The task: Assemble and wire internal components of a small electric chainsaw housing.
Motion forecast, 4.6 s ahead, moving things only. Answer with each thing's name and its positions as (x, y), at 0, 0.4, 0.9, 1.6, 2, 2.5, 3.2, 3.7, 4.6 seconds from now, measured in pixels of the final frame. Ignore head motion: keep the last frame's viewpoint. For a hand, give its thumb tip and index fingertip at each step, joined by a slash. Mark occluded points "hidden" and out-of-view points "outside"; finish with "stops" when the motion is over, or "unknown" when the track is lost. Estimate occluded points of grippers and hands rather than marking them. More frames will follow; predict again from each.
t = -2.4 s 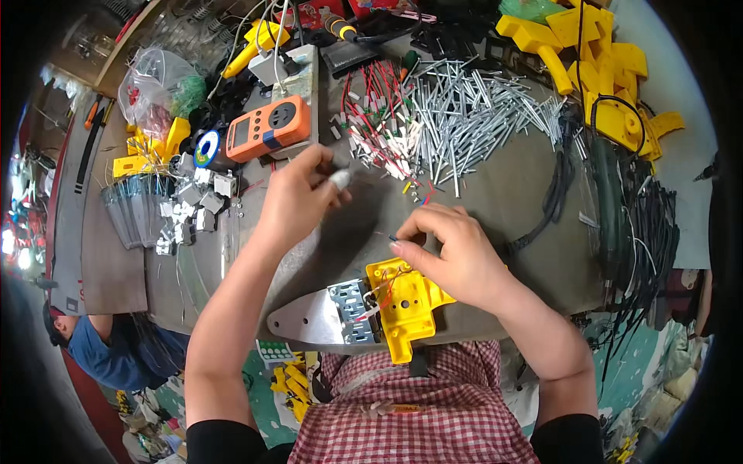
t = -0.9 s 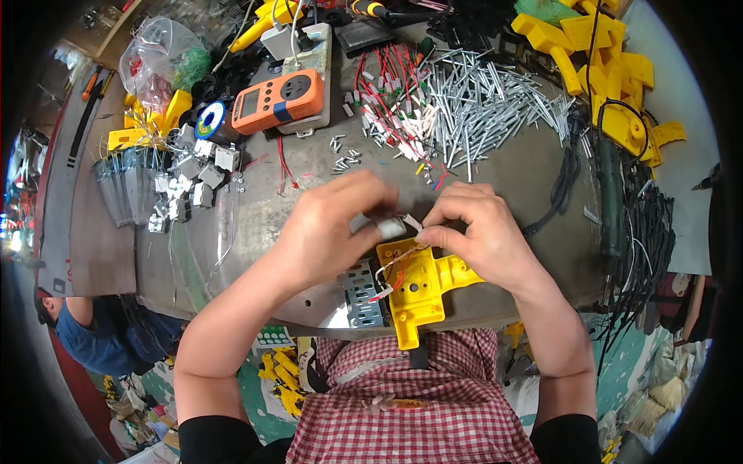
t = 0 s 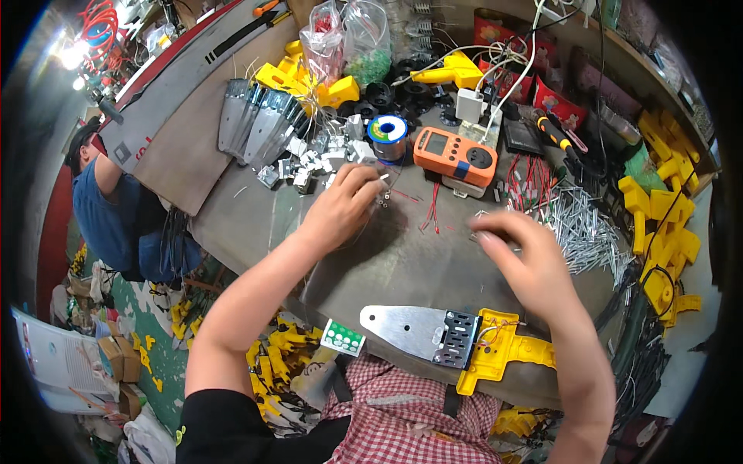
short thin metal wire: hidden hidden (486, 215) (521, 328) (528, 362) (533, 359) (511, 363) (512, 364) hidden
left hand: (366, 207)/(383, 187) (370, 201)/(367, 157) (401, 199)/(425, 175) (427, 371)/(451, 346) (436, 367)/(455, 299) (440, 362)/(453, 296) (438, 367)/(455, 301) (440, 370)/(459, 305) (444, 359)/(460, 280)
right hand: (486, 242)/(477, 223) (392, 171)/(399, 145) (534, 285)/(527, 235) (537, 403)/(537, 386) (551, 394)/(552, 377) (559, 396)/(562, 380) (529, 393)/(530, 374) (529, 397)/(532, 375) (514, 373)/(510, 359)

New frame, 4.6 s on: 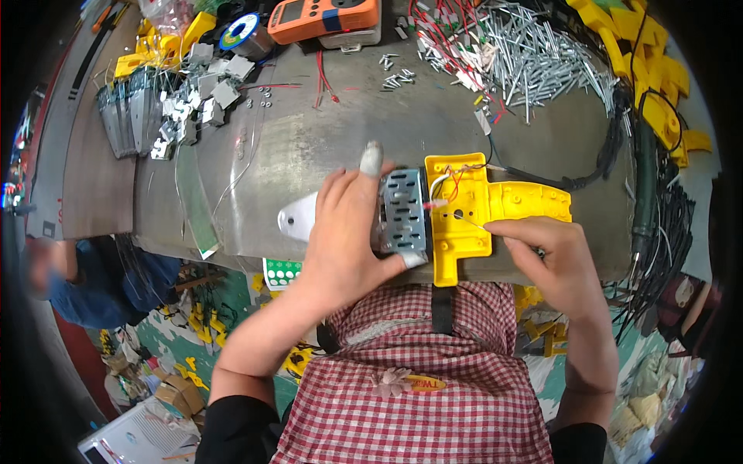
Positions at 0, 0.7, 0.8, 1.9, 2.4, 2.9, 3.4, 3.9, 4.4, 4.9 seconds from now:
yellow housing with metal blade: (426, 211) (428, 199) (429, 201) (422, 194) (424, 196) (428, 196) (430, 193) (433, 192) (419, 200) (419, 200)
grey metal switch block: hidden hidden hidden (463, 305) (477, 264) (486, 218) (476, 225) (479, 216) (459, 210) (459, 210)
long solder wire strand: (241, 174) (241, 174) (241, 174) (241, 174) (241, 174) (241, 174) (241, 174) (239, 177) (236, 181) (399, 146)
left hand: (411, 253)/(374, 144) (423, 189)/(413, 150) (423, 189)/(412, 150) (407, 289)/(432, 263) (415, 303)/(434, 264) (418, 307)/(430, 275) (421, 306)/(432, 271) (421, 312)/(442, 280) (230, 216)/(227, 193) (368, 174)/(383, 142)
right hand: (510, 247)/(498, 229) (439, 261)/(448, 236) (442, 275)/(452, 239) (450, 333)/(466, 256) (483, 283)/(452, 245) (475, 245)/(494, 199) (483, 250)/(481, 215) (487, 243)/(482, 211) (414, 303)/(399, 266) (438, 146)/(428, 97)

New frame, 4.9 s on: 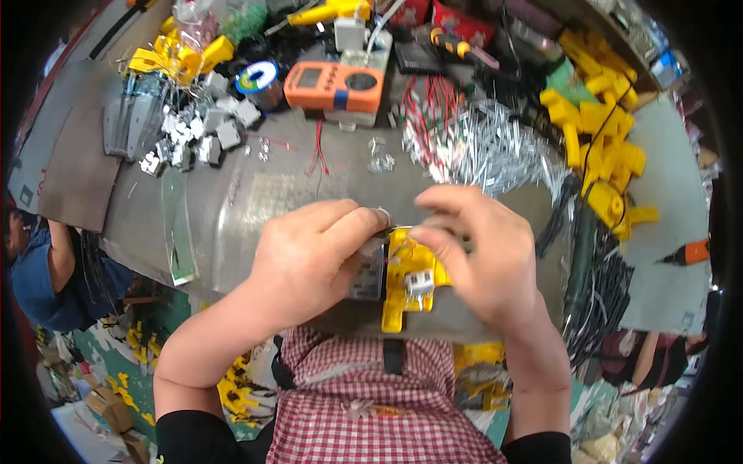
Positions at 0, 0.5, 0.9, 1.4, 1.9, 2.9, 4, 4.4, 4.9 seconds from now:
black and yellow soldering iron: (455, 44) (484, 45) (537, 144) (525, 141) (529, 145) (483, 157) (462, 165) stops
long solder wire strand: (383, 225) (339, 148) (350, 135) (345, 135) (348, 137) (351, 148) (366, 256) (325, 230) (339, 231)
left hand: (358, 246)/(377, 224) (386, 214)/(394, 198) (402, 199)/(401, 184) (397, 196)/(398, 182) (403, 197)/(407, 181) (374, 230)/(391, 219) (337, 267)/(351, 250) (336, 266)/(345, 249) (329, 260)/(339, 247)
right hand: (420, 236)/(422, 200) (475, 47)/(480, 40) (575, 117)/(555, 122) (562, 112)/(544, 124) (569, 114)/(548, 118) (511, 112)/(491, 126) (492, 112)/(470, 127) stops

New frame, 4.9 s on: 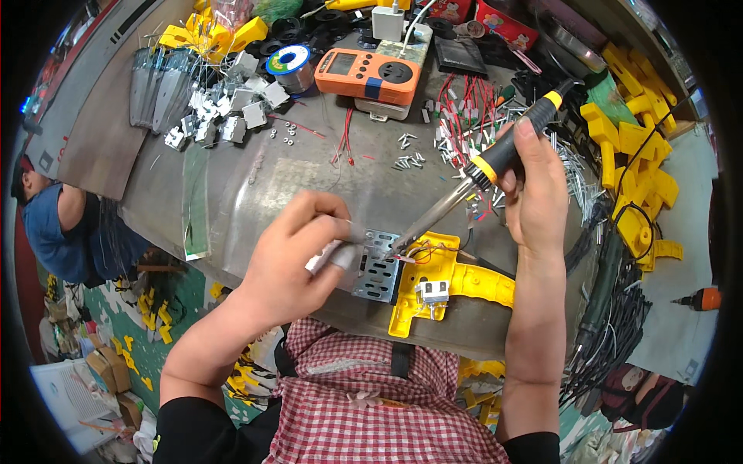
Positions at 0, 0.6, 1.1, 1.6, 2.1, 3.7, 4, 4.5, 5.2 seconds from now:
black and yellow soldering iron: (483, 171) (521, 218) (512, 218) (513, 220) (508, 218) (507, 225) stops
long solder wire strand: (354, 226) (344, 219) (354, 206) (360, 205) (348, 202) (354, 196) stops
left hand: (340, 255)/(351, 243) (373, 299)/(381, 282) (381, 291)/(384, 277) (390, 292)/(390, 276) (348, 253)/(359, 246) (411, 276)/(422, 259) (407, 277)/(417, 262) (405, 274)/(415, 256) (407, 278)/(421, 262)
right hand: (526, 123)/(501, 136) (555, 189)/(535, 197) (546, 184)/(523, 192) (545, 187)/(526, 197) (541, 185)/(524, 200) (542, 191)/(521, 201) stops

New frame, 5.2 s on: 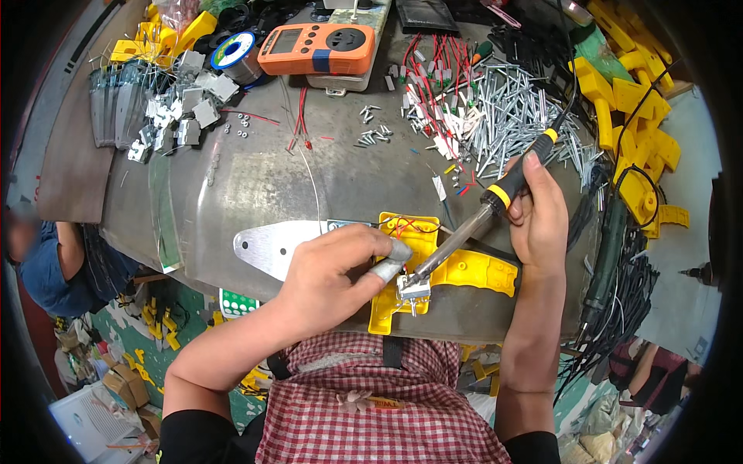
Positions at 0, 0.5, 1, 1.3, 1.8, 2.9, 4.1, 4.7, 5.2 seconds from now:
left hand: (383, 269)/(396, 250) (380, 274)/(392, 255) (377, 278)/(388, 254) (377, 274)/(388, 254) (379, 274)/(389, 256) (375, 271)/(389, 255) (360, 287)/(373, 273) (369, 283)/(371, 269) (419, 208)/(425, 184)
right hand: (534, 156)/(510, 167) (532, 155)/(510, 169) (544, 156)/(525, 170) (535, 155)/(518, 175) (531, 156)/(513, 174) stops

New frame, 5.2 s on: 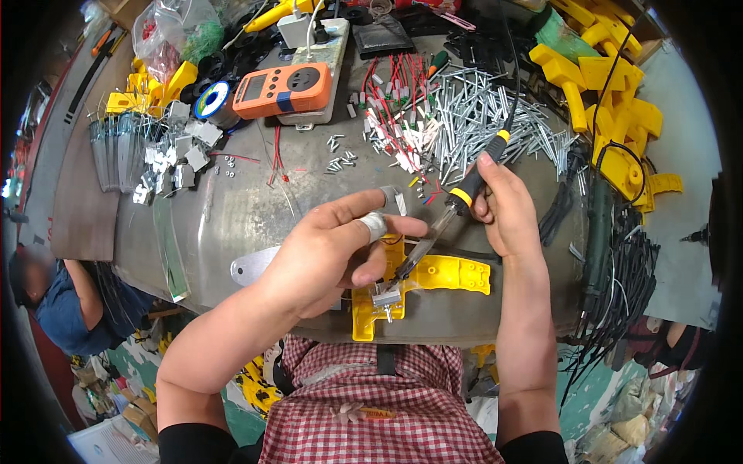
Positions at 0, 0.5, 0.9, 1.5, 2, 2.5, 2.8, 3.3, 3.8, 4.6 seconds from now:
black and yellow soldering iron: (460, 200) (461, 195) (464, 196) (465, 198) (466, 195) (469, 197) (498, 179) (475, 10) (400, 25) (400, 25)
black power cord: (482, 256) (479, 252) (479, 249) (480, 252) (481, 250) (483, 251) (496, 248) (496, 251) (496, 249) (545, 224)
left hand: (378, 221)/(389, 198) (378, 270)/(386, 252) (369, 261)/(379, 240) (368, 272)/(379, 248) (374, 271)/(384, 249) (376, 274)/(379, 243) (379, 270)/(381, 239) (380, 275)/(383, 249) (376, 275)/(382, 244) (373, 281)/(377, 251)
right hand: (483, 153)/(474, 176) (484, 150)/(473, 174) (486, 152)/(477, 173) (488, 152)/(478, 172) (490, 152)/(478, 173) (493, 152)/(481, 175) (530, 137)/(512, 154) (463, 12)/(467, 5) (416, 171)/(411, 164) (406, 226)/(409, 223)

